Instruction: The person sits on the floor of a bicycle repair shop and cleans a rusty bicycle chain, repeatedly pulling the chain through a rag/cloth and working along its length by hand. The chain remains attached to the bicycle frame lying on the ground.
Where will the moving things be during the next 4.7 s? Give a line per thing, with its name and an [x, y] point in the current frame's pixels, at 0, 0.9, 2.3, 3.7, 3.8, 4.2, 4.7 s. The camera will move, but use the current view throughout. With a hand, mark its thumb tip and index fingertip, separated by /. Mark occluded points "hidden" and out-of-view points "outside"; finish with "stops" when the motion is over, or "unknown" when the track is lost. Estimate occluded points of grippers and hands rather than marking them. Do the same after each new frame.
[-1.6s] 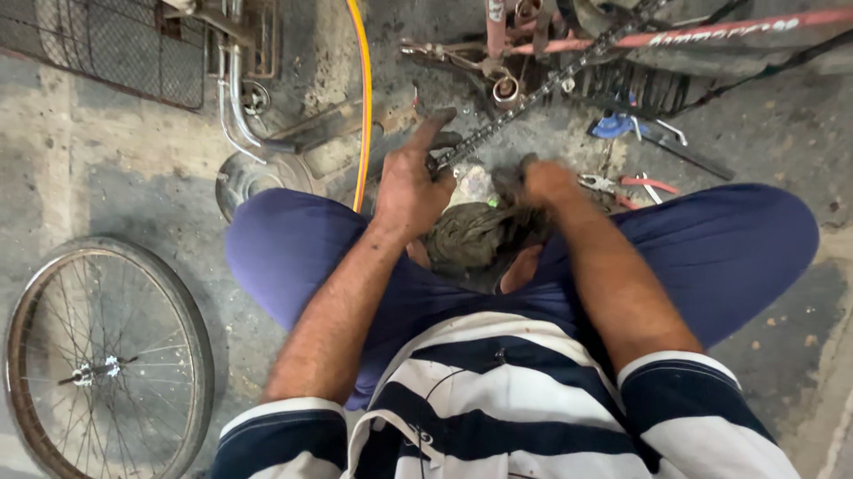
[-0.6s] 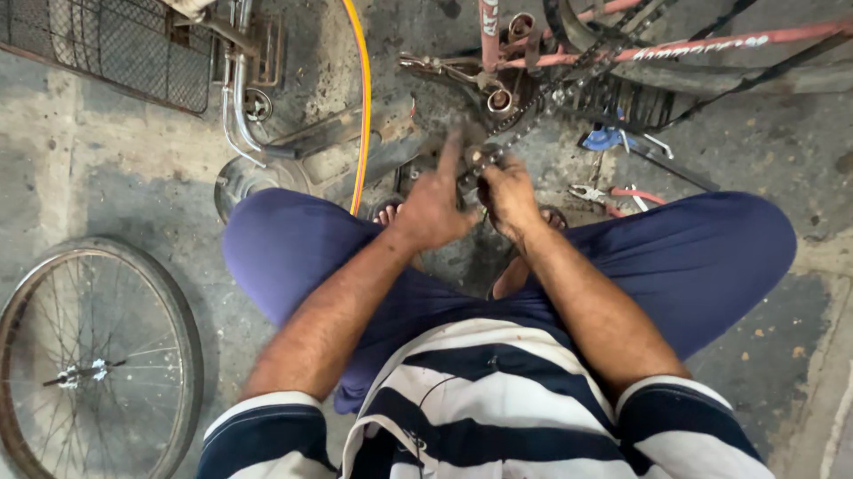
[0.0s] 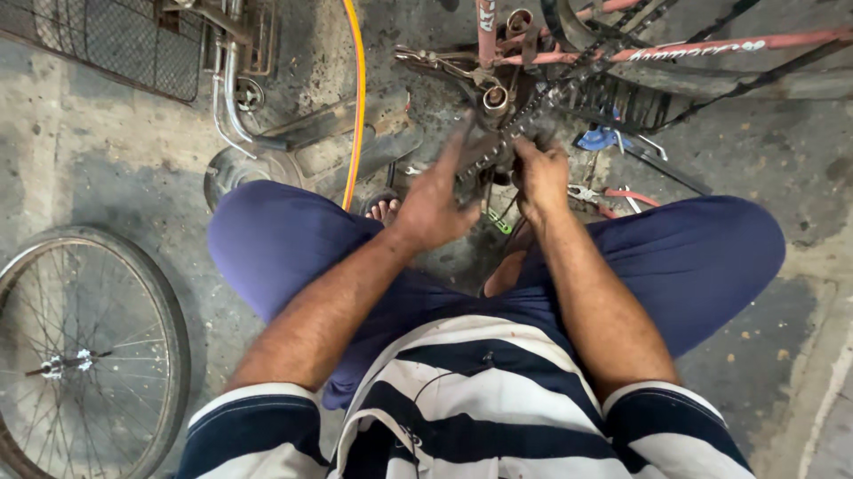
bicycle chain: [549, 93] [546, 99] [566, 66] [611, 69] [614, 70] [611, 75] [608, 80]
dirty olive rag: [504, 157] [490, 174] [458, 181] [459, 161] stops
bent metal wire: hidden hidden hidden [605, 170] [600, 185] [685, 170] [579, 193]
left hand: [479, 204]/[461, 111] [479, 203]/[457, 105] [461, 180]/[436, 109] [499, 181]/[500, 149] [503, 182]/[500, 146] [499, 187]/[502, 157] [501, 191]/[505, 178]
right hand: [510, 119]/[509, 110] [478, 168]/[479, 155] [456, 197]/[462, 173] [606, 183]/[619, 155] [606, 176]/[609, 161] [562, 171]/[571, 160] [521, 173]/[538, 166]

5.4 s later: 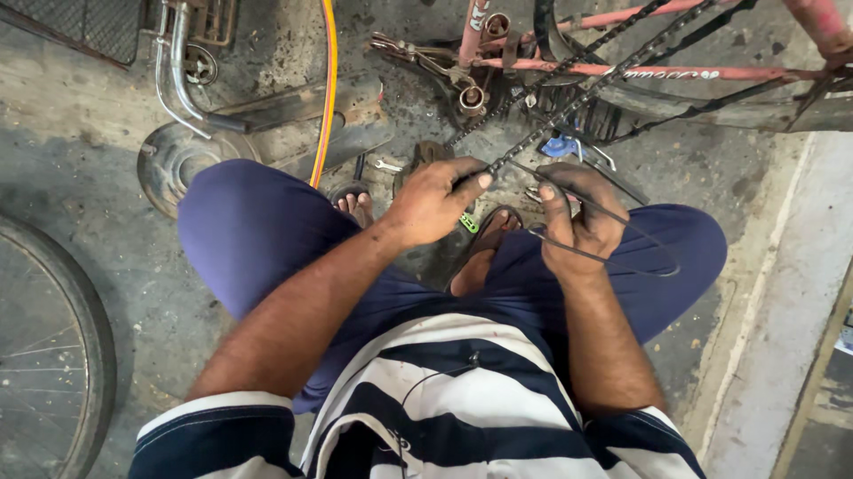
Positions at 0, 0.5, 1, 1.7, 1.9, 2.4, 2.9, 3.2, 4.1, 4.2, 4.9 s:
bicycle chain: [586, 96] [588, 100] [592, 98] [578, 97] [585, 101] [567, 100] [565, 100] [567, 105] [577, 102] [577, 103] [576, 110]
bent metal wire: [616, 220] [601, 236] [599, 239] [527, 241] [602, 180] [593, 225] [617, 170] [601, 206] [570, 253] [568, 255] [561, 250]
left hand: [487, 181]/[484, 176] [489, 189]/[486, 184] [489, 191]/[485, 185] [481, 182]/[475, 182] [474, 186]/[469, 186] [475, 181]/[469, 175] [471, 179]/[466, 173] [472, 184]/[467, 178] [474, 188]/[466, 189] [475, 188]/[467, 190] [475, 196]/[473, 190]
right hand: [550, 185]/[557, 179] [539, 189]/[546, 184] [540, 191]/[546, 186] [506, 200]/[505, 191] [530, 177]/[538, 175] [528, 193]/[533, 190] [564, 177]/[565, 175] [529, 188]/[533, 185] [530, 208]/[539, 205] [528, 210]/[537, 209] [519, 208]/[528, 205]

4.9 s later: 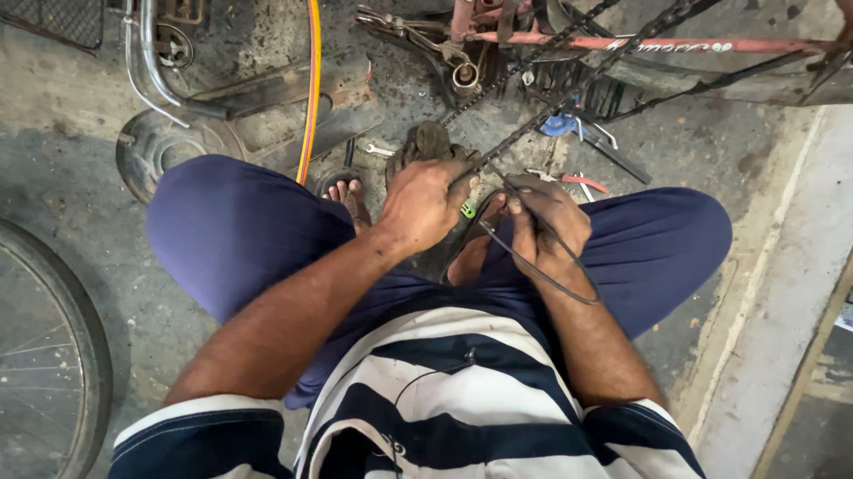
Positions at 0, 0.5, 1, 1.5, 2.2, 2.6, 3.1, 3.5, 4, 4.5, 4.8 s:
bent metal wire: [560, 239] [568, 242] [554, 231] [567, 218] [566, 232] [580, 209] [586, 227] [535, 192] [638, 210] [592, 219] [533, 207]
right hand: [516, 196]/[525, 193] [524, 199]/[530, 194] [515, 189]/[518, 182] [520, 187]/[527, 183] [517, 192]/[522, 188] [522, 184]/[527, 182] [524, 190]/[531, 185] [513, 173]/[519, 169] [565, 186]/[569, 181] [521, 179]/[524, 178] [513, 182]/[520, 179]

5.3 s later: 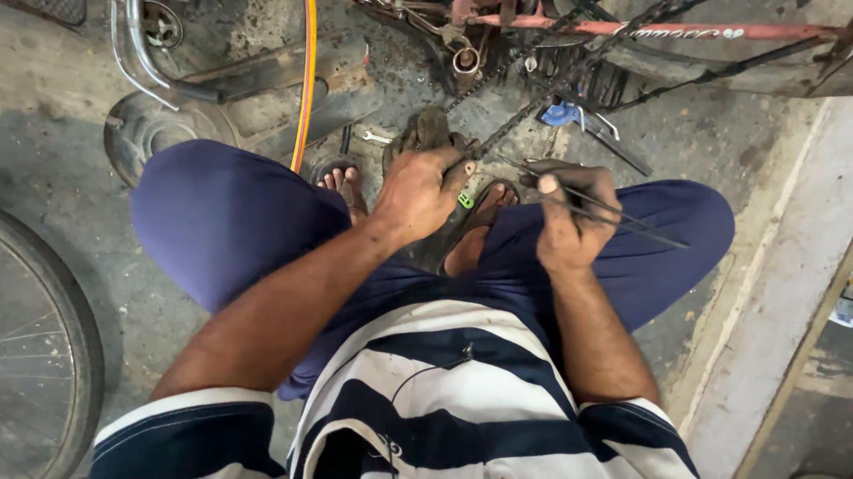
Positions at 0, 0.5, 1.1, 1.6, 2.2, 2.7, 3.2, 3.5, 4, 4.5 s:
bicycle chain: [566, 80] [562, 82] [552, 87] [528, 88] [527, 87] [526, 88] [526, 90] [542, 91] [542, 90] [559, 93]
bent metal wire: [610, 210] [526, 219] [567, 197] [557, 211] [560, 211] [549, 185] [589, 178] [573, 189] [581, 197] [520, 202]
left hand: [470, 168]/[462, 169] [469, 169]/[461, 169] [456, 171]/[454, 143] [451, 166]/[450, 160] [453, 169]/[446, 163] [454, 166]/[447, 155] [459, 168]/[454, 154] [462, 174]/[459, 161] [461, 172]/[454, 166] [465, 182]/[463, 171]
right hand: [550, 181]/[555, 182] [501, 189]/[506, 183] [505, 182]/[510, 177] [493, 182]/[498, 176] [503, 179]/[504, 174] [504, 171]/[507, 169] [516, 173]/[518, 174] [510, 174]/[513, 170] [508, 173]/[508, 170] [488, 174]/[493, 166]

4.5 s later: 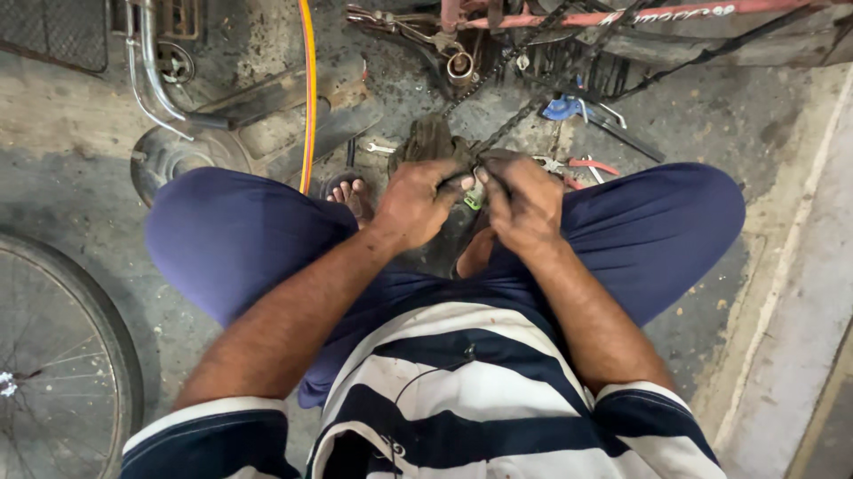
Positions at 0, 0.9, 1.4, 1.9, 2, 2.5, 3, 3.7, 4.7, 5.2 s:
bicycle chain: [553, 88] [549, 64] [560, 73] [566, 79] [565, 80] [569, 83] [530, 73] [537, 76] [533, 79] [535, 87]
bent metal wire: [522, 200] [600, 212] [583, 203] [598, 116] [600, 120] [605, 154] [670, 155] [590, 182] [591, 196] [579, 162]
left hand: [467, 184]/[465, 173] [468, 160]/[451, 142] [471, 165]/[467, 146] [470, 175]/[470, 162] [469, 176]/[469, 166] [465, 170]/[459, 158] [460, 164]/[460, 149] [457, 167]/[451, 143] [463, 166]/[470, 141] [454, 177]/[441, 149]
right hand: [489, 174]/[491, 166] [540, 172]/[547, 170] [523, 167]/[530, 163] [534, 130]/[537, 129] [526, 135]/[530, 133] [532, 153]/[536, 156] [582, 169]/[592, 175] [516, 165]/[518, 164] [510, 168]/[513, 168] [496, 160]/[499, 157]

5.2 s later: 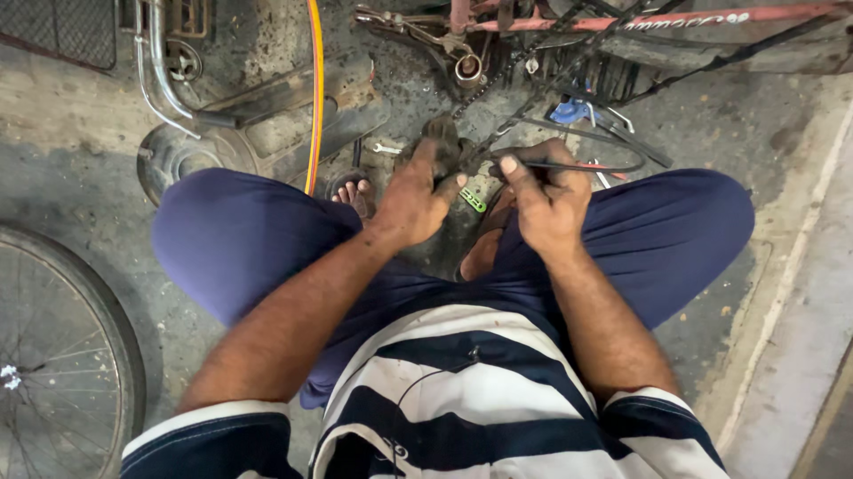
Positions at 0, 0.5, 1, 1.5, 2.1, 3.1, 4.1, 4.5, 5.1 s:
bicycle chain: [544, 90] [548, 93] [550, 80] [524, 51] [546, 50] [545, 65] stops
bent metal wire: [586, 168] [557, 164] [609, 132] [538, 209] [711, 125] [604, 142] [600, 149] [584, 186] [561, 221]
left hand: [460, 180]/[447, 151] [467, 172]/[454, 153] [470, 175]/[466, 154] [443, 158]/[453, 123] [449, 146]/[442, 122] [452, 153]/[444, 122] [454, 152]/[446, 124] [456, 157]/[444, 140] [455, 156]/[449, 132]
right hand: [502, 164]/[506, 161] [512, 157]/[515, 155] [542, 145]/[549, 138] [510, 171]/[513, 162] [664, 135]/[684, 115] [547, 137]/[567, 131] [528, 145]/[549, 142] [508, 163]/[529, 165] [502, 179]/[516, 178]

